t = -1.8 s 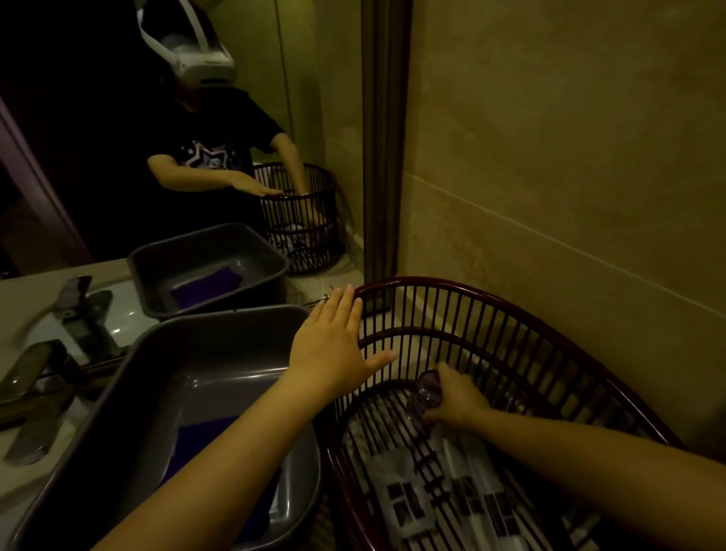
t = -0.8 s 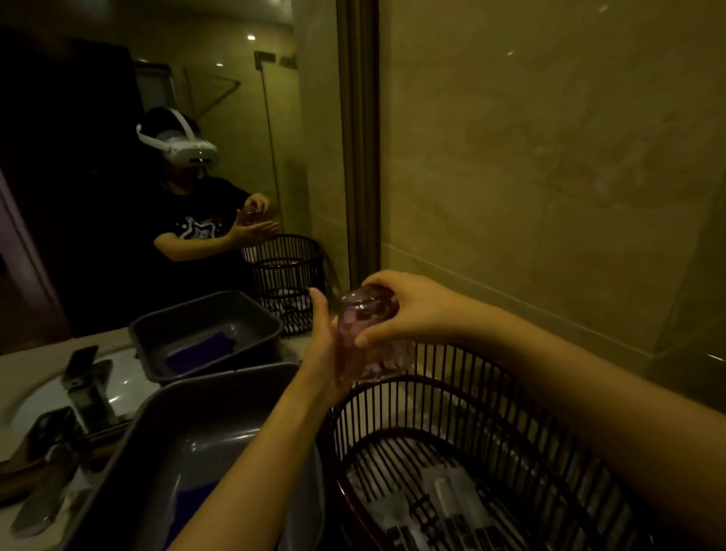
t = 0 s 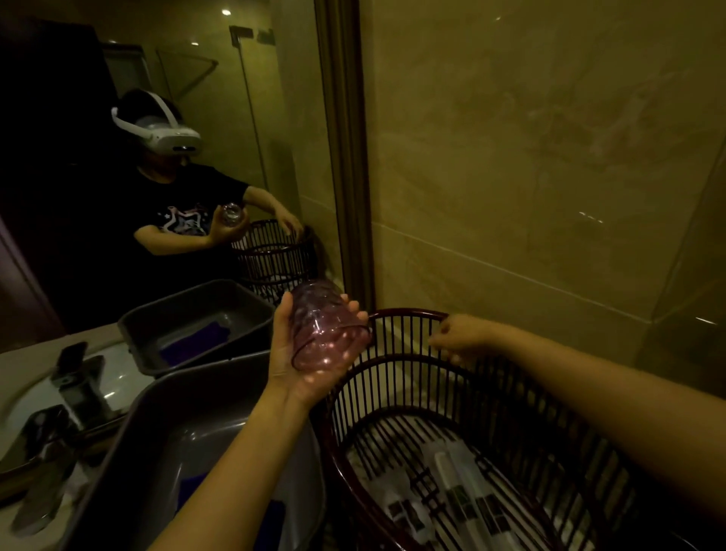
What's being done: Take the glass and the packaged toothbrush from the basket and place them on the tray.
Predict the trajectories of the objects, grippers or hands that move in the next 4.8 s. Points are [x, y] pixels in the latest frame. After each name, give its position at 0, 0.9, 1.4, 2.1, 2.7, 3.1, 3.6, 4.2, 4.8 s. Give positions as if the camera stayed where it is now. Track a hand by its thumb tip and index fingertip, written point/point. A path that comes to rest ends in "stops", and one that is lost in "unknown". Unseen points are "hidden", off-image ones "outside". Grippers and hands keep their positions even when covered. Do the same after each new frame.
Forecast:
purple glass: [326, 327] [344, 330] [342, 328] [242, 309] outside hidden outside outside outside
packaged toothbrush: [488, 506] [468, 485] [458, 475] [340, 344] outside hidden outside outside outside
packaged comb: [458, 500] [452, 481] [449, 471] [344, 349] outside outside outside outside outside
left hand: [298, 293]/[350, 298] [328, 300]/[359, 300] [329, 296]/[357, 302] [222, 268]/[255, 264] outside unknown

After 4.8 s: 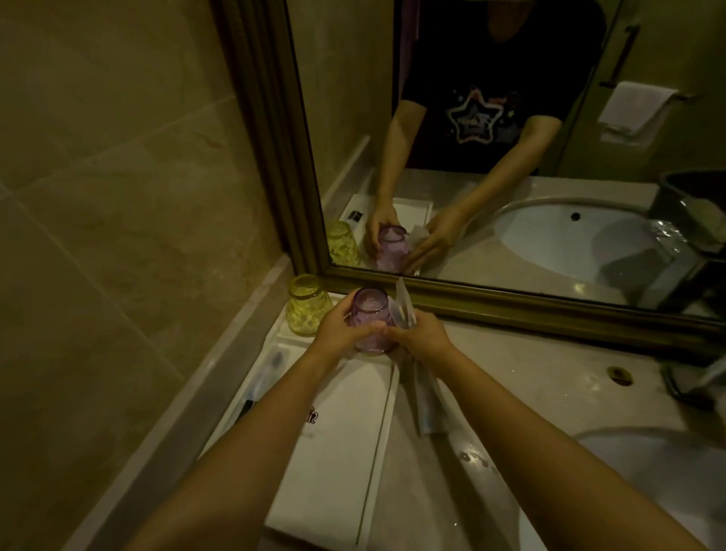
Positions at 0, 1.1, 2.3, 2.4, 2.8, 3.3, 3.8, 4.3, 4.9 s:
packaged toothbrush: [422, 375] [373, 352] [276, 379] [279, 381] [277, 387] [276, 417] [273, 415] [277, 415] [277, 409]
packaged comb: [424, 382] [377, 357] [367, 440] [370, 441] [376, 447] [354, 431] [351, 432] [349, 436] [303, 403]
left hand: [384, 327]/[366, 295] [387, 391]/[379, 365] [250, 402]/[237, 359] [253, 401]/[236, 351] [255, 408]/[250, 359] [268, 465]/[269, 436] [271, 453]/[262, 427] [269, 452]/[263, 425] [295, 462]/[294, 446]
right hand: [378, 326]/[387, 317] [372, 282]/[356, 296] [323, 330]/[325, 348] [321, 344]/[327, 362] [319, 368]/[325, 374] [306, 347]/[306, 357] [280, 370]/[294, 364] [282, 363]/[296, 358] [328, 331]/[324, 337]

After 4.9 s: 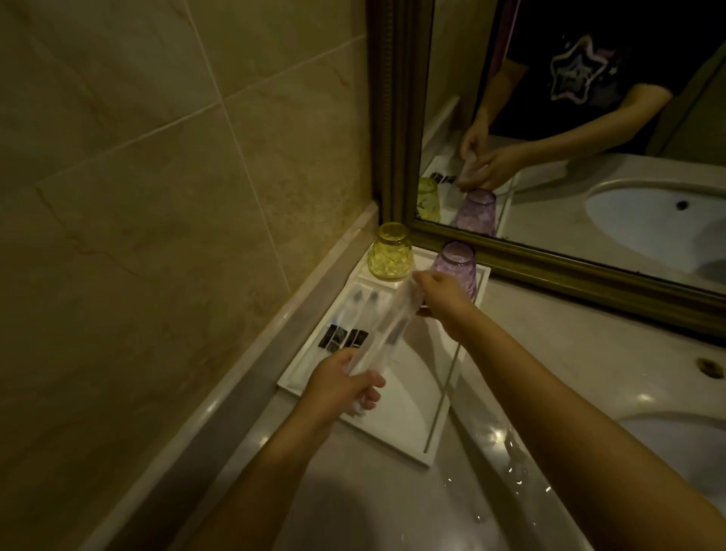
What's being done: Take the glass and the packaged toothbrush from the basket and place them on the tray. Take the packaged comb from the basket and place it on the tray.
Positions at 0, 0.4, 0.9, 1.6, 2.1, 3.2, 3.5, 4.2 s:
packaged comb: [387, 333] [380, 332] [391, 343] stops
left hand: [380, 378]/[377, 366] [341, 363]/[349, 350] [382, 398]/[382, 363] [372, 392]/[370, 362] [381, 367]/[362, 340] outside unknown
right hand: [415, 275]/[407, 281] [414, 289]/[413, 292] [420, 300]/[413, 295] [403, 302]/[400, 294] [403, 326]/[407, 299] outside unknown

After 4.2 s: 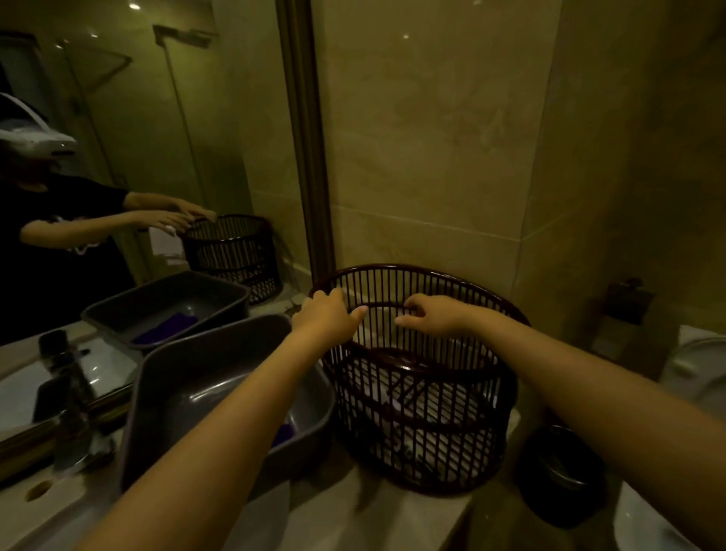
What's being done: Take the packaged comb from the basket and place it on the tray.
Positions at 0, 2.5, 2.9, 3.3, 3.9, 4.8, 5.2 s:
small white sachet with black label: hidden [392, 400] [357, 272] [309, 268] [52, 404] outside outside
small round wrapped soap: hidden hidden [352, 247] [303, 247] [27, 441] hidden hidden
left hand: [365, 307]/[339, 289] [355, 295]/[331, 275] [321, 260]/[318, 258] [278, 258]/[285, 257] [35, 406]/[42, 399] outside outside
right hand: [393, 317]/[404, 305] [369, 401]/[366, 402] [340, 255]/[334, 256] [285, 243]/[277, 235] [4, 353]/[25, 374] outside outside

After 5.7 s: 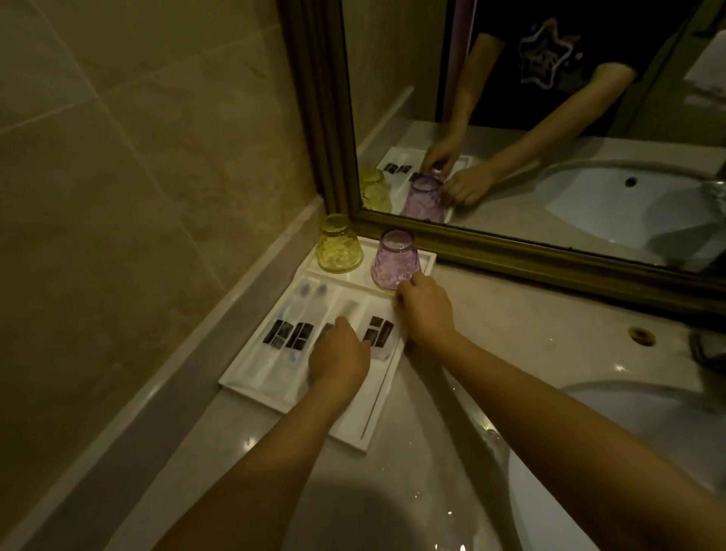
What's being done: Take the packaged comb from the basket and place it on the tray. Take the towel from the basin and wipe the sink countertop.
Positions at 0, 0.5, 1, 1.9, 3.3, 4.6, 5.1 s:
small round wrapped soap: [342, 380] [336, 342] [349, 371] [347, 389] stops
left hand: [364, 337]/[342, 330] [329, 352]/[342, 331] [330, 372]/[336, 350] [328, 390]/[345, 375] outside outside outside
right hand: [397, 304]/[399, 286] [361, 336]/[359, 312] [344, 382]/[352, 354] [357, 399]/[356, 372] outside outside outside

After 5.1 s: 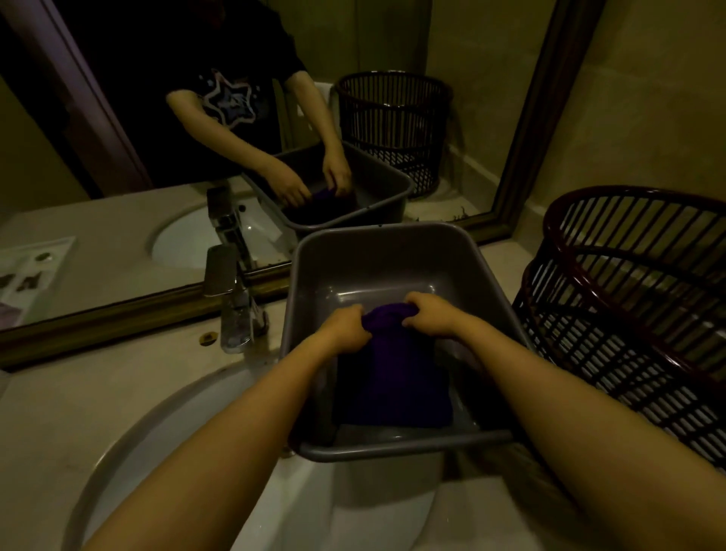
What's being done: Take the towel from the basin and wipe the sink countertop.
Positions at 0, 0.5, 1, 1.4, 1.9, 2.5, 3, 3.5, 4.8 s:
purple towel: [391, 366] [342, 296] outside hidden outside outside outside outside outside
left hand: [372, 330]/[368, 320] [309, 233]/[303, 219] outside outside outside outside outside outside outside
right hand: [402, 320]/[399, 313] [361, 206]/[352, 201] outside outside outside outside outside outside/[14, 435] outside

